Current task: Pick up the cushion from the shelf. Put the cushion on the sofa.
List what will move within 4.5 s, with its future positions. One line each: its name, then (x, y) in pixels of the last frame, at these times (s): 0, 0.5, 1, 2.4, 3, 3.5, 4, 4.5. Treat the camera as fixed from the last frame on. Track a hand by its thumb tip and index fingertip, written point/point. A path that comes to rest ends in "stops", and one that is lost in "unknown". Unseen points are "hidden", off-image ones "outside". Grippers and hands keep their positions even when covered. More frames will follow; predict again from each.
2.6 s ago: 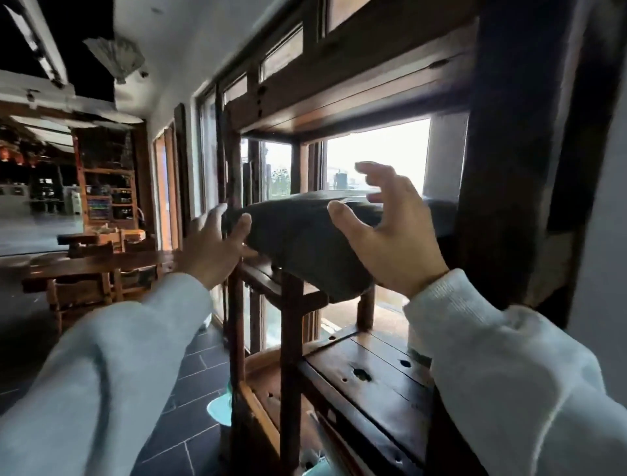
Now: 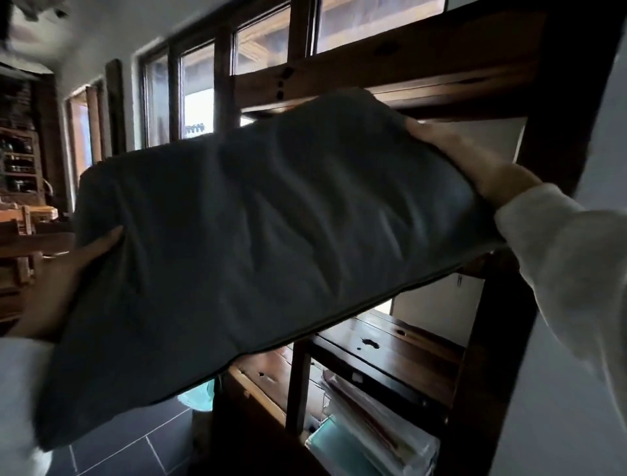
dark gray leather cushion: (265, 250) outside outside outside outside outside outside outside

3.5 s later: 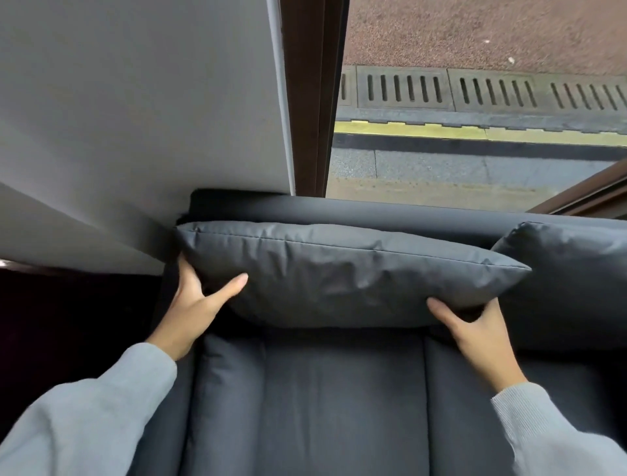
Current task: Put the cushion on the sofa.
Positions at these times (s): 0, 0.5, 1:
left hand: (246, 279)/(200, 240) (236, 258)/(205, 237) (239, 251)/(177, 225)
right hand: (426, 302)/(461, 276) (424, 285)/(454, 274) (416, 272)/(476, 258)

